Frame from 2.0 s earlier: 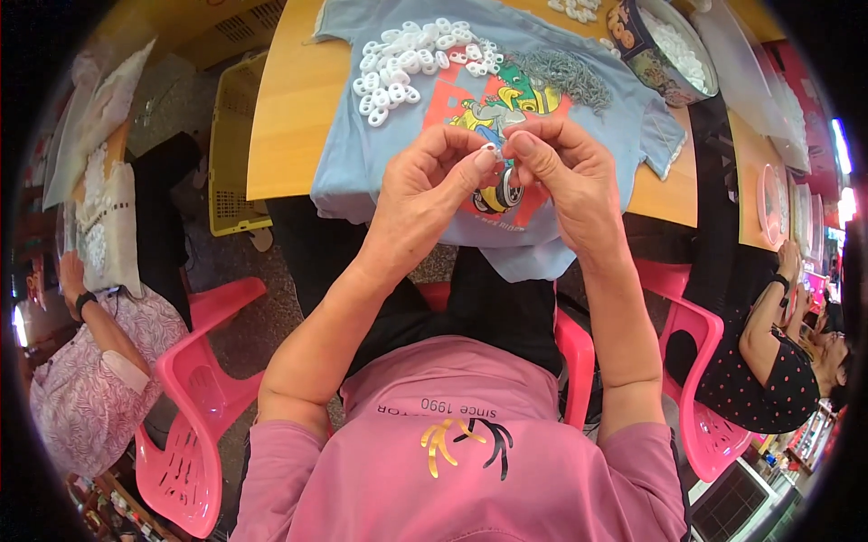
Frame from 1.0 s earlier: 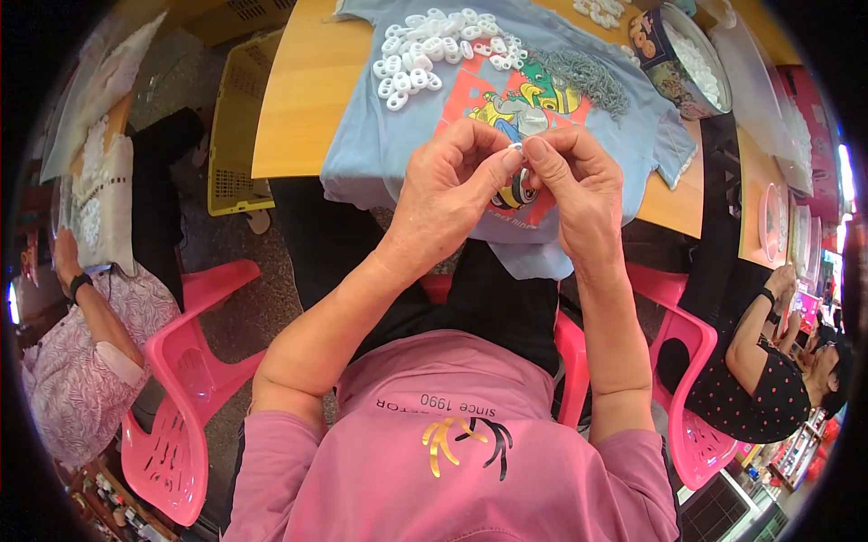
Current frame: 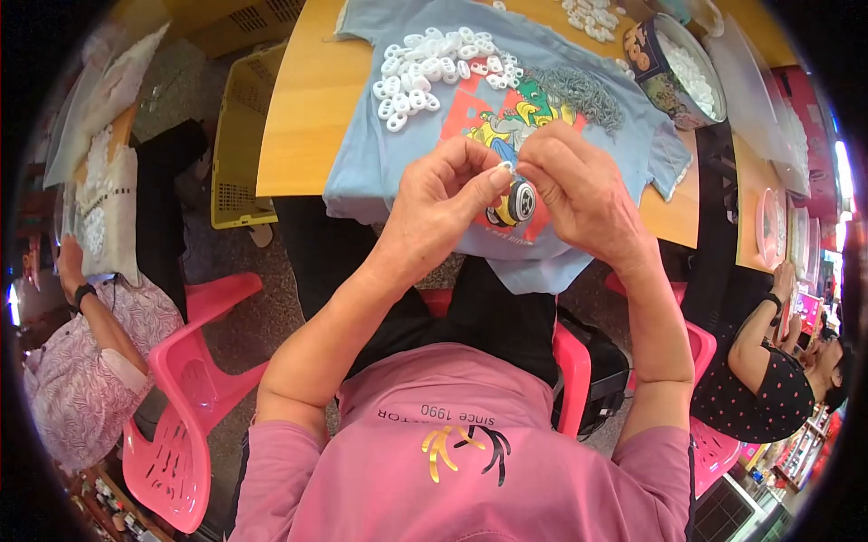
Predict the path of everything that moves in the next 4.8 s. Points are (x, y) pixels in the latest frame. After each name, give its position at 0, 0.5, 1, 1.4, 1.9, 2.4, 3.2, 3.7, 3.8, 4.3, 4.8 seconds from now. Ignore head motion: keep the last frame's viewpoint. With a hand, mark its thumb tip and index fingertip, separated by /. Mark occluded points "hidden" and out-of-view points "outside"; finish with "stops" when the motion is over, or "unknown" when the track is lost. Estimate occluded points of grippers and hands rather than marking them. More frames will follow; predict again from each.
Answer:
small white plastic two-hole insert: (507, 167) (505, 170) (505, 159) (505, 157) (484, 148) (482, 145) (491, 149) stops
white oval cord-lock housing: hidden hidden hidden hidden (510, 117) (501, 127) (510, 138) (509, 138) (509, 138) (494, 142) (499, 145)
left hand: (507, 171)/(502, 174) (505, 176)/(500, 176) (504, 163)/(502, 164) (503, 161)/(502, 164) (481, 156)/(483, 147) (475, 152)/(477, 144) (486, 153)/(488, 150) stops
right hand: (529, 167)/(535, 161) (517, 175)/(527, 174) (505, 72)/(505, 61) (470, 77)/(473, 61) (531, 115)/(507, 108) (516, 140)/(513, 120) (528, 142)/(505, 121) (524, 142)/(505, 122) (524, 143)/(507, 122) (510, 149)/(497, 125) (513, 151)/(497, 128)

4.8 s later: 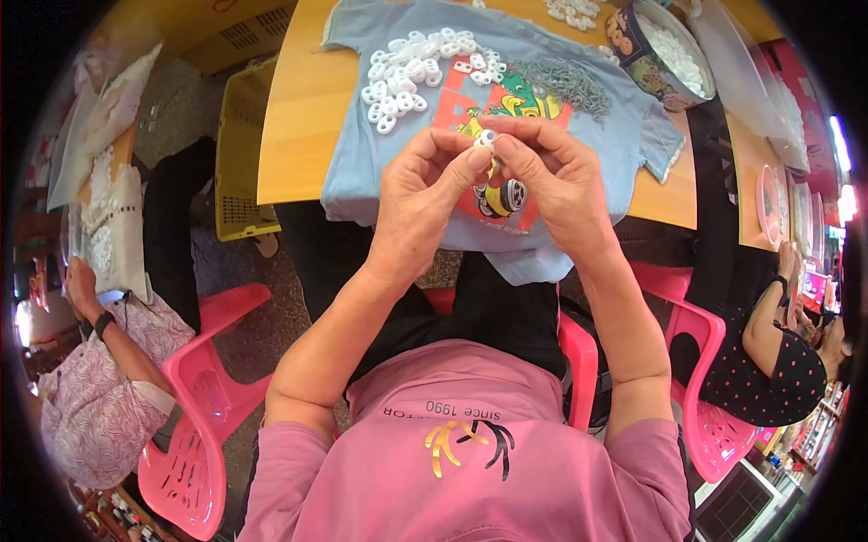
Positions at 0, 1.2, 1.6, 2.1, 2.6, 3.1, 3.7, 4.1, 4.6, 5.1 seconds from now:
white oval cord-lock housing: (488, 138) hidden (292, 115) hidden hidden hidden hidden hidden hidden hidden
small white plastic two-hole insert: hidden hidden hidden hidden hidden hidden (495, 98) (490, 112) (493, 122) (513, 153)
left hand: (480, 150)/(478, 148) (444, 165)/(483, 158) (307, 117)/(311, 89) (243, 140)/(213, 116) (420, 131)/(430, 110) (453, 135)/(463, 126) (459, 129)/(467, 120) (486, 120)/(486, 118) (483, 138)/(482, 117) (502, 166)/(508, 147)
right hand: (502, 143)/(486, 123) (473, 162)/(472, 93) (492, 110)/(486, 81) (487, 61)/(493, 52) (494, 61)/(498, 55) (484, 90)/(484, 77) (506, 91)/(499, 90) (508, 115)/(495, 110) (509, 138)/(501, 120) (532, 162)/(528, 152)

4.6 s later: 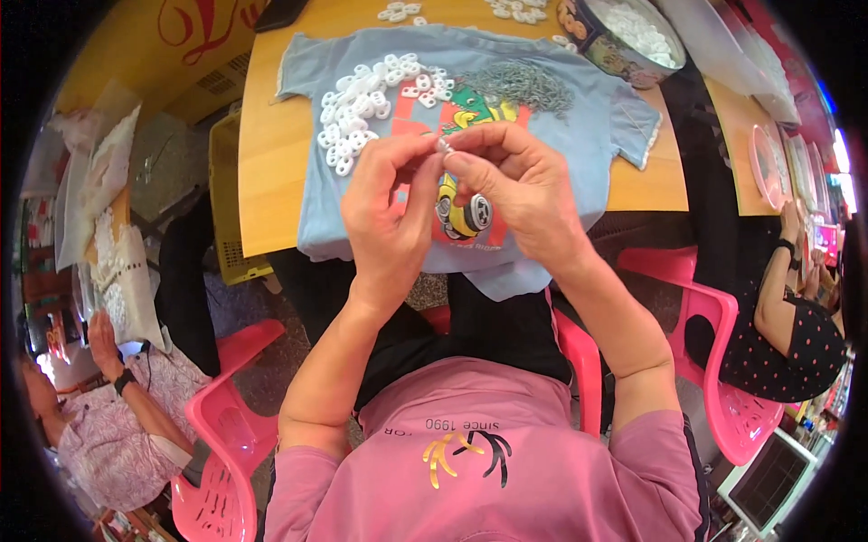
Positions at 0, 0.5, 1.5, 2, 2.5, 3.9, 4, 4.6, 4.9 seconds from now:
small white plastic two-hole insert: (443, 146) (468, 174) (498, 186) (504, 193) (500, 189) (476, 149) (476, 149) stops
left hand: (438, 164)/(432, 143) (460, 188)/(462, 169) (489, 193)/(488, 190) (494, 200)/(494, 192) (491, 195)/(487, 189) (475, 157)/(476, 154) (474, 158)/(474, 155) stops
right hand: (460, 160)/(452, 142) (487, 180)/(484, 169) (555, 144)/(555, 135) (551, 126)/(550, 114) (546, 118)/(547, 109) (503, 138)/(492, 137) (501, 139)/(492, 138) (488, 146)/(486, 146) (485, 143)/(486, 143)

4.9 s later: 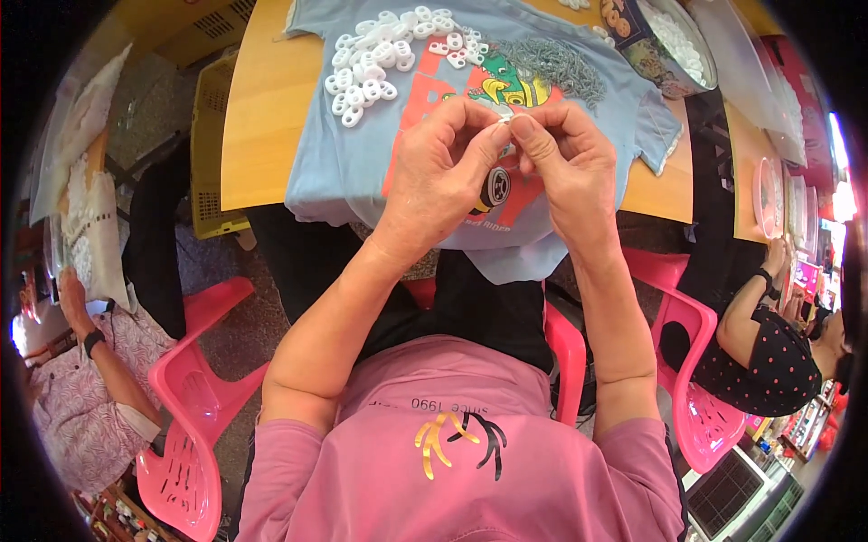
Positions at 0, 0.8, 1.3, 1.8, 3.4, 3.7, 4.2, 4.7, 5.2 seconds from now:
small white plastic two-hole insert: (506, 118) (504, 124) (508, 125) (493, 154) (458, 128) stops
white oval cord-lock housing: hidden hidden hidden hidden (491, 114) (487, 116) (484, 115) (474, 117) (466, 121)
left hand: (505, 128)/(500, 134) (504, 128)/(499, 135) (505, 131)/(501, 137) (482, 163)/(491, 158) (456, 141)/(459, 139) (455, 139)/(457, 137) (458, 143)/(457, 141) (459, 138)/(461, 140) (450, 136)/(456, 138)
right hand: (520, 121)/(518, 121) (530, 133)/(533, 123) (527, 128)/(527, 128) (433, 51)/(437, 38) (512, 121)/(502, 99) (506, 124)/(496, 99) (504, 124)/(498, 99) (490, 132)/(490, 105) (482, 133)/(480, 108)

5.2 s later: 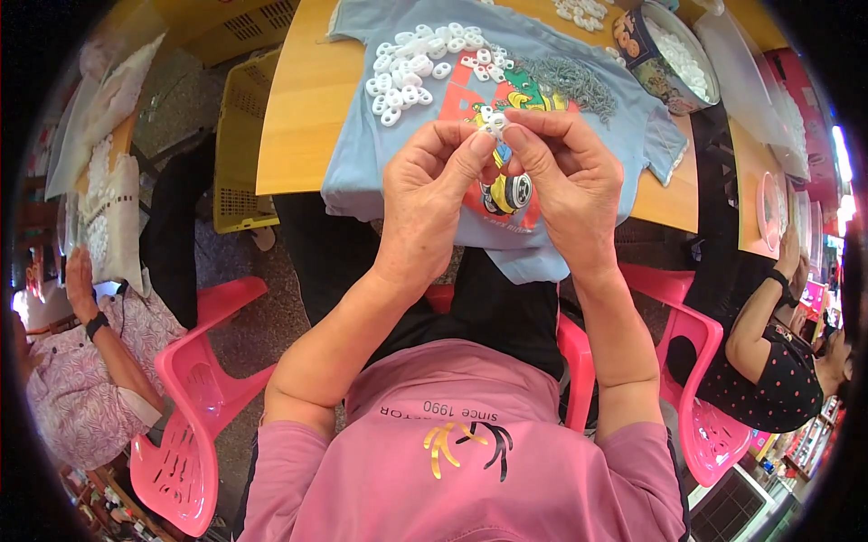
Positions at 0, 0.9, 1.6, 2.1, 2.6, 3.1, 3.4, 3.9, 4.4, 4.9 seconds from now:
small white plastic two-hole insert: (486, 111) (486, 111) (486, 111) (486, 111) (486, 111) (486, 111) (494, 118) (508, 130) (523, 143) (522, 143)
white oval cord-lock housing: (498, 123) (488, 160) (290, 104) hidden hidden hidden hidden hidden hidden hidden
left hand: (484, 136)/(487, 139) (497, 168)/(534, 147) (307, 99)/(320, 72) (233, 130)/(211, 116) (347, 124)/(333, 80) (443, 151)/(454, 128) (466, 140)/(475, 118) (469, 127)/(473, 117) (517, 161)/(510, 131) (513, 159)/(515, 139)
right hand: (512, 134)/(510, 113) (518, 159)/(509, 98) (525, 121)/(516, 97) (531, 72)/(535, 64) (519, 79)/(526, 75) (515, 88)/(520, 79) (492, 118)/(497, 107) (502, 99)/(495, 85) (533, 132)/(537, 104) (538, 121)/(531, 110)

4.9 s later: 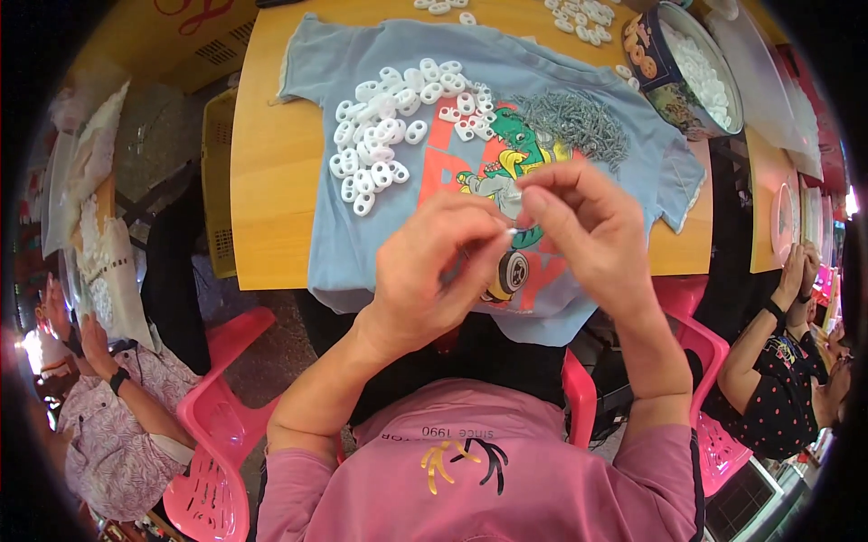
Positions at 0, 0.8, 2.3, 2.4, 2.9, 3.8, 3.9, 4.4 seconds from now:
small white plastic two-hole insert: (511, 232) (473, 182) (474, 179) (474, 177) (471, 175) (477, 173) (478, 173) (471, 178)
tiny metal spring: hidden hidden (532, 144) (531, 145) (506, 171) (491, 171) (489, 170) hidden
left hand: (502, 246)/(502, 232) (466, 196)/(465, 179) (472, 192)/(468, 181) (472, 192)/(468, 181) (463, 188)/(465, 181) stops
right hand: (531, 198)/(523, 179) (515, 138)/(513, 128) (545, 144)/(527, 126) (543, 149)/(525, 131) (526, 167)/(505, 173) (508, 173)/(494, 169) (509, 172)/(496, 167) (492, 181)/(485, 173)

